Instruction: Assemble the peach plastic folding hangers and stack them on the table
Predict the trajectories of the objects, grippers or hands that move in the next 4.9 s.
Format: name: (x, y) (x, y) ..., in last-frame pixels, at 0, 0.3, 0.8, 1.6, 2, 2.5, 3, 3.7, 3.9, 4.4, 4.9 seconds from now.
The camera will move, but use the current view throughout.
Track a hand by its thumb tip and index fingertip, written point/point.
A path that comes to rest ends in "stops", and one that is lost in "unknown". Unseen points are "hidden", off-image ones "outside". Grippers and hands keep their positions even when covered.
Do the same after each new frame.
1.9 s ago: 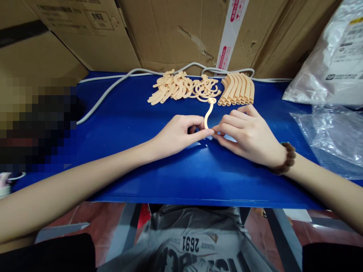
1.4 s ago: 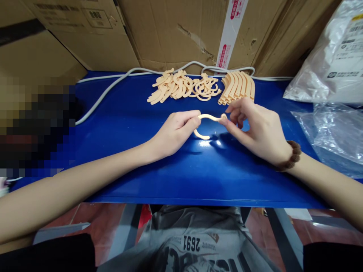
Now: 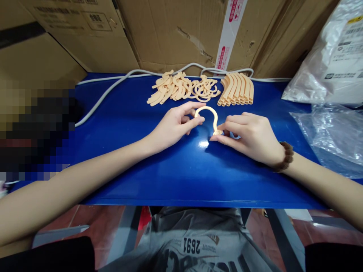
peach plastic hanger hook: (212, 113) (212, 116) (206, 119) (207, 118) (208, 119) (208, 120) stops
peach plastic hanger arm: (251, 88) (251, 88) (251, 88) (251, 88) (251, 88) (252, 89) (254, 89) (257, 71) (222, 97) (196, 107) (189, 106)
left hand: (205, 120)/(208, 107) (205, 124)/(207, 111) (194, 119)/(200, 114) (196, 121)/(201, 115) (197, 120)/(200, 115) (197, 119)/(200, 116) (198, 121)/(200, 117) (201, 123)/(203, 113) (204, 111)/(203, 112) (200, 99)/(198, 113) (192, 100)/(183, 121)
right hand: (211, 137)/(219, 134) (213, 138)/(221, 134) (217, 131)/(220, 132) (264, 92)/(257, 84) (263, 94)/(252, 91) (251, 95)/(257, 83) (256, 94)/(260, 84) (260, 86)/(265, 68) (229, 109)/(229, 92) (213, 129)/(208, 108) (215, 127)/(208, 123)

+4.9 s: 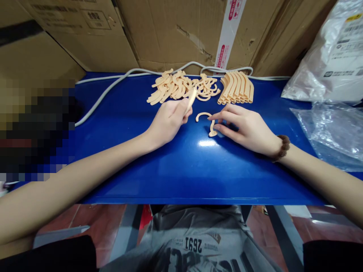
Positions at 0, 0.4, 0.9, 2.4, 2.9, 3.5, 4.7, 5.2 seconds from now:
peach plastic hanger hook: (211, 119) (214, 119) (219, 126) (228, 104) (228, 103) (227, 103) (230, 107) (232, 107)
peach plastic hanger arm: (190, 104) (194, 117) (194, 112) (195, 128) (196, 129) (197, 128) (192, 129) (191, 130)
left hand: (192, 98)/(184, 120) (204, 109)/(178, 129) (200, 108)/(189, 122) (202, 131)/(200, 130) (205, 131)/(205, 127) stops
right hand: (215, 125)/(208, 121) (217, 126)/(219, 127) (221, 127)/(215, 119) (223, 117)/(220, 92) (222, 116)/(220, 96) (221, 118)/(220, 96) (221, 120)/(223, 100) (221, 122)/(221, 99)

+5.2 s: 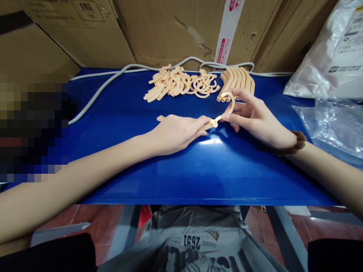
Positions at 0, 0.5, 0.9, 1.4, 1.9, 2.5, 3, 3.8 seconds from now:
peach plastic hanger hook: (232, 104) (235, 103) (237, 104) (236, 108) (234, 112) (233, 111) (231, 112) (212, 102)
peach plastic hanger arm: (190, 128) (190, 128) (189, 128) (192, 131) (194, 132) (192, 132) (191, 131) (185, 137)
left hand: (205, 131)/(205, 125) (207, 131)/(209, 125) (208, 131)/(208, 125) (215, 138)/(202, 131) (214, 139)/(201, 132) (215, 138)/(202, 132) (213, 137)/(201, 131) (204, 134)/(204, 128)
right hand: (220, 120)/(220, 96) (221, 118)/(216, 90) (226, 116)/(215, 87) (227, 119)/(212, 95) (226, 119)/(213, 105) (224, 120)/(213, 108) (222, 121)/(211, 107) (220, 113)/(217, 100)

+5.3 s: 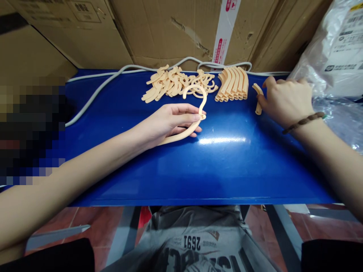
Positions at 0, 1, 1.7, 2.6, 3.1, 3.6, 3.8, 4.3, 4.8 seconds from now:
peach plastic hanger hook: (203, 96) (200, 92) (197, 92) (195, 92) (204, 91) (207, 92) (207, 93) (208, 99) (208, 104)
peach plastic hanger arm: (260, 97) (237, 116) (224, 127) stops
left hand: (202, 118)/(204, 116) (203, 115)/(202, 114) (203, 116)/(201, 114) (202, 116)/(202, 112) (203, 117)/(208, 111) (202, 117)/(208, 111) (203, 113)/(209, 112) (204, 116)/(210, 116) (205, 122)/(206, 124)
right hand: (258, 93)/(266, 89) (235, 121)/(236, 121) (215, 127)/(216, 129) (213, 130)/(220, 131) (213, 131)/(220, 132) (214, 131)/(216, 131) (214, 128)/(215, 129) stops

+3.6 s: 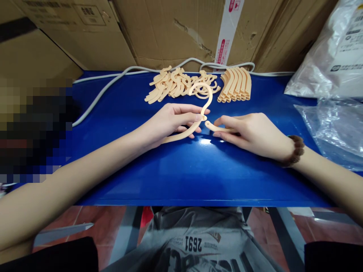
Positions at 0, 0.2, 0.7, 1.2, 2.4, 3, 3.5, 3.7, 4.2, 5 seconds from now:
peach plastic hanger hook: (209, 94) (210, 94) (211, 101) (211, 105) (212, 103) (213, 104) (212, 102) (212, 102) (214, 103) (213, 107)
left hand: (205, 118)/(211, 113) (206, 114)/(212, 113) (207, 117)/(213, 117) (207, 123)/(209, 125) (207, 123)/(210, 122) (206, 125)/(209, 125) (207, 123)/(211, 121) (206, 122)/(211, 120) (207, 124)/(211, 123) (207, 127)/(206, 129)
right hand: (216, 133)/(218, 132) (216, 129)/(218, 130) (215, 129)/(216, 129) (215, 130)/(216, 130) (216, 133)/(215, 133) (213, 136)/(214, 135) (213, 137)/(214, 136) (214, 134)/(215, 135) (214, 134)/(216, 134) (213, 136)/(212, 136)

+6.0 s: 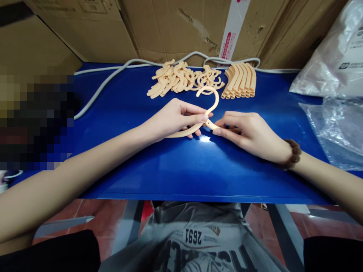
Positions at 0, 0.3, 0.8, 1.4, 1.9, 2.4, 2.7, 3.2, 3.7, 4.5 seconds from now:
left hand: (210, 119)/(214, 118) (210, 120)/(214, 120) (211, 121)/(213, 123) (210, 122)/(214, 123) (211, 122)/(213, 125) (211, 122)/(214, 128) (211, 118)/(210, 130) (211, 116)/(212, 128) (209, 117)/(210, 131) (206, 130)/(202, 131)

